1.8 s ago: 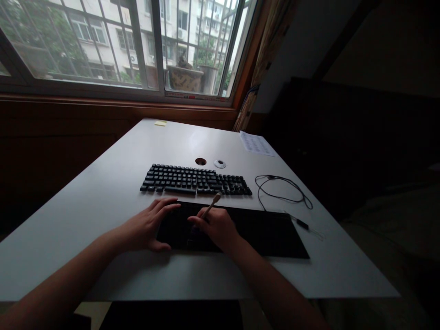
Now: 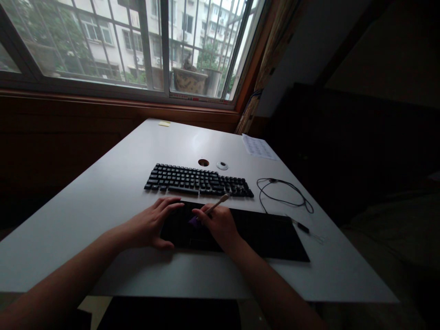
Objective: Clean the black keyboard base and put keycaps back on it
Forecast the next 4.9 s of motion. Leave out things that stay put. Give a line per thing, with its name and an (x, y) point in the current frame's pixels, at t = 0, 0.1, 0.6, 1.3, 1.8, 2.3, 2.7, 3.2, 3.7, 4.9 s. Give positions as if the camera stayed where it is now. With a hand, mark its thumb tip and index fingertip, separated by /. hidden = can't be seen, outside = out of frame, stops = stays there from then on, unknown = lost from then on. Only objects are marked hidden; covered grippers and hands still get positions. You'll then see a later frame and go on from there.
wooden-handled cleaning brush: (212, 208) (212, 210) (207, 204) (207, 201) (207, 203) (202, 209) (204, 206) (222, 202) (256, 214) (290, 222)
purple cleaning cloth: (195, 222) (195, 219) (190, 218) (189, 217) (189, 218) (191, 220) (190, 218) (208, 219) (232, 224) (259, 220)
right hand: (193, 211)/(197, 218) (193, 211)/(196, 216) (189, 211)/(191, 214) (188, 202)/(194, 216) (188, 203)/(194, 215) (183, 209)/(194, 219) (189, 202)/(196, 215) (207, 204)/(210, 215) (236, 210)/(237, 221) (268, 214)/(269, 227)

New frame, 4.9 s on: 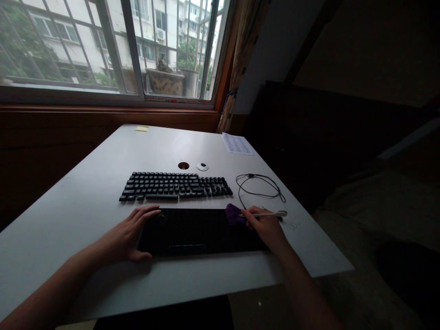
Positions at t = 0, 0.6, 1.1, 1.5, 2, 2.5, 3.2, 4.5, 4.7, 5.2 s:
wooden-handled cleaning brush: (262, 214) (266, 226) (266, 230) (266, 228) (252, 219) (251, 224) (245, 217) (224, 209) (224, 214) (237, 208)
purple cleaning cloth: (236, 216) (237, 225) (236, 226) (232, 223) (229, 222) (228, 220) (223, 223) (218, 224) (216, 222) (224, 225)
left hand: (152, 252)/(161, 212) (151, 253)/(162, 212) (167, 259)/(185, 215) (173, 257)/(189, 216) (176, 251)/(189, 215) stops
right hand: (243, 210)/(246, 222) (246, 218)/(248, 235) (242, 223)/(247, 238) (243, 218)/(246, 234) (232, 212)/(238, 230) (232, 213)/(238, 230) (224, 211)/(230, 225) (209, 206)/(217, 220) (209, 207)/(216, 220) (221, 204)/(230, 220)

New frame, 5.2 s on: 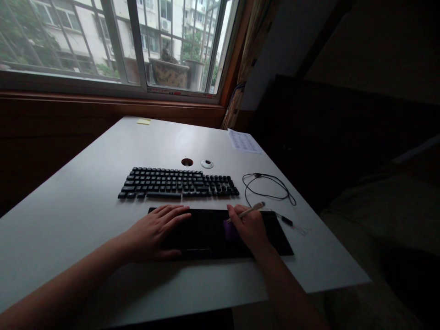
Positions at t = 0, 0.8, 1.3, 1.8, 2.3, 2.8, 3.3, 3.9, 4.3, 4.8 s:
wooden-handled cleaning brush: (246, 212) (238, 218) (241, 215) (244, 213) (243, 218) (236, 221) (239, 213) (236, 218) (244, 215) (228, 213)
purple cleaning cloth: (231, 229) (226, 226) (227, 226) (231, 230) (231, 231) (226, 234) (226, 230) (220, 228) stops
right hand: (229, 206)/(238, 224) (222, 210)/(229, 224) (223, 209)/(232, 224) (226, 210)/(238, 223) (224, 217)/(233, 228) (216, 223)/(216, 225) (221, 213)/(226, 224) (216, 222)/(216, 225) (223, 213)/(224, 222) (212, 209)/(218, 225)

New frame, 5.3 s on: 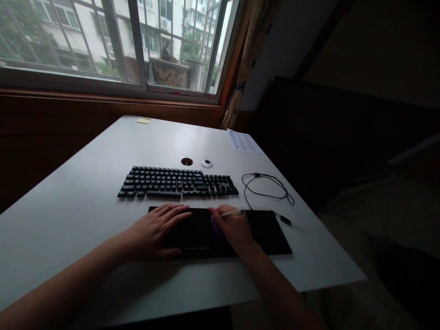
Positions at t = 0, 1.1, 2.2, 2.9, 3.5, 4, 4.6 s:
wooden-handled cleaning brush: (228, 214) (228, 210) (235, 217) (247, 215) (238, 218) (229, 219) (216, 202)
purple cleaning cloth: (217, 226) (218, 227) (219, 225) (226, 225) (221, 224) (218, 231) (213, 226)
right hand: (211, 207)/(216, 221) (212, 207)/(217, 221) (216, 214)/(221, 226) (225, 216)/(228, 224) (217, 223)/(215, 225) (208, 221)/(208, 224) (202, 203)/(209, 216)

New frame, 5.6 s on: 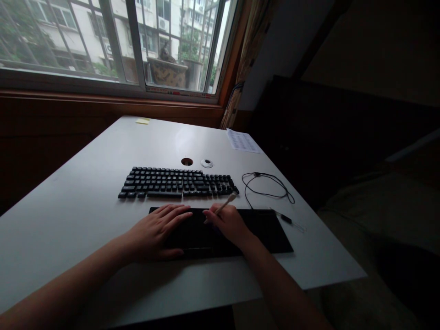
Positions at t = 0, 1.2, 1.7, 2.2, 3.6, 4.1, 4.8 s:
wooden-handled cleaning brush: (220, 208) (215, 207) (213, 212) (212, 211) (223, 204) (233, 200) (285, 210)
purple cleaning cloth: (214, 227) hidden hidden hidden (214, 225) (225, 224) (243, 225)
right hand: (204, 210)/(209, 222) (200, 207)/(205, 220) (194, 217)/(197, 223) (193, 211)/(196, 217) (209, 205)/(213, 217) (219, 202)/(221, 215) (268, 207)/(268, 220)

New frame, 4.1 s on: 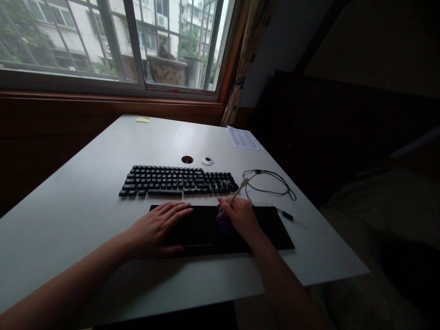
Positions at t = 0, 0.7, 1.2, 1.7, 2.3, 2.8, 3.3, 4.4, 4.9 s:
wooden-handled cleaning brush: (233, 197) (286, 207) (297, 223) (304, 223) (293, 214) (287, 214) (288, 211) (304, 214) (289, 212)
purple cleaning cloth: (225, 221) (243, 222) (243, 222) (243, 222) (245, 221) (245, 222) (245, 221) (251, 220) (249, 221)
right hand: (219, 199)/(221, 212) (269, 204)/(268, 217) (270, 215)/(268, 224) (278, 215)/(274, 221) (269, 212)/(267, 219) (264, 209)/(266, 221) (267, 208)/(267, 221) (278, 216)/(278, 220) (266, 216)/(264, 218)

